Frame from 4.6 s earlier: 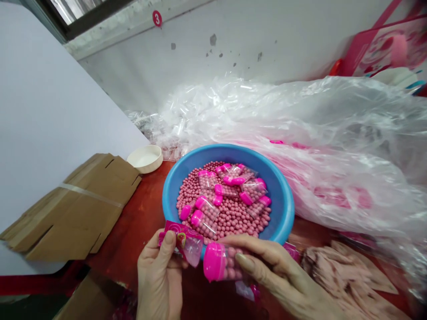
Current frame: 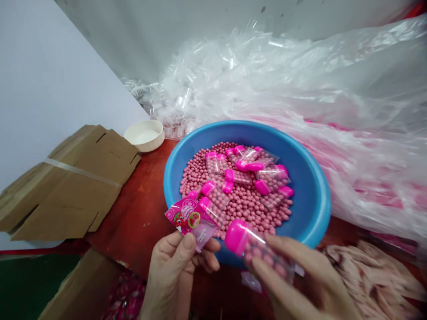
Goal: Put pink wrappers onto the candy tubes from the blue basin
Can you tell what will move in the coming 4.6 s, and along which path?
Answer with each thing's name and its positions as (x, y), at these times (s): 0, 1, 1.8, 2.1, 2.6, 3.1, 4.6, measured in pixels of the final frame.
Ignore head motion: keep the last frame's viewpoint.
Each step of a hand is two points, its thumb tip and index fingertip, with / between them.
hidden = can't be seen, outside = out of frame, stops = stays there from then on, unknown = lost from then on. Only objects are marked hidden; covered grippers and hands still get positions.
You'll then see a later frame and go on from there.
pink printed wrapper sleeve: (191, 220) (197, 238) (197, 244) (194, 241) (195, 243) (202, 238) (178, 240)
clear candy tube with pink cap: (259, 252) (256, 213) stops
left hand: (199, 230)/(207, 240) (222, 248)/(215, 246) (188, 238)/(190, 232) (180, 234)/(188, 240) (170, 233)/(172, 219) (197, 249)/(185, 240) (163, 223)/(170, 222)
right hand: (265, 256)/(247, 241) (217, 243)/(222, 244) (216, 239)/(220, 238) (209, 246)/(212, 248) (213, 249)/(212, 251) (220, 237)/(218, 249) (248, 211)/(246, 214)

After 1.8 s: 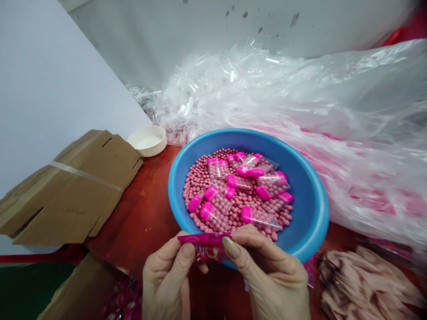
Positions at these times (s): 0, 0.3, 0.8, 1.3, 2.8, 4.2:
pink printed wrapper sleeve: (206, 246) (202, 244) (203, 246) (210, 241) (185, 243) (205, 250)
clear candy tube with pink cap: (260, 219) (260, 219) (260, 219) (260, 219) (257, 216) (245, 266)
left hand: (196, 241)/(197, 235) (188, 237)/(195, 243) (179, 235)/(179, 223) (205, 251)/(194, 242) (171, 226)/(177, 225) (199, 253)/(207, 237)
right hand: (224, 242)/(228, 241) (217, 249)/(220, 250) (221, 252)/(221, 252) (227, 240)/(225, 252) (251, 216)/(249, 219) (242, 270)/(230, 245)

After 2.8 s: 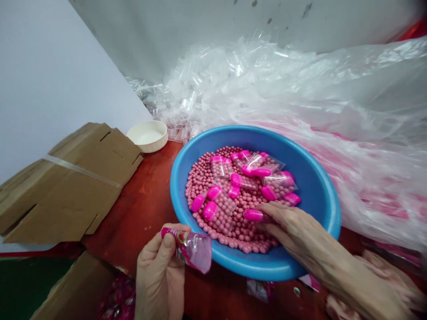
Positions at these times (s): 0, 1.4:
pink printed wrapper sleeve: (189, 247) (211, 256)
clear candy tube with pink cap: (263, 218) (253, 272)
left hand: (174, 229)/(180, 228) (206, 261)/(213, 241)
right hand: (257, 218)/(254, 221) (250, 278)/(238, 250)

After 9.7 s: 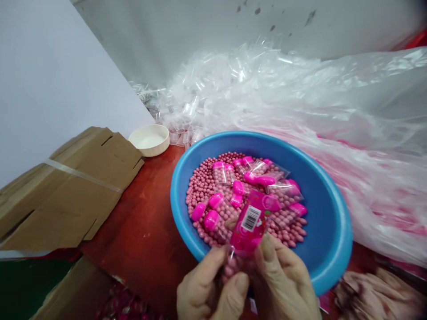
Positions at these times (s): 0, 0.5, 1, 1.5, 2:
pink printed wrapper sleeve: (250, 222) (249, 216) (248, 210) (239, 210) (235, 214)
clear candy tube with pink cap: (239, 258) (245, 261) (251, 266) (244, 264) (243, 267)

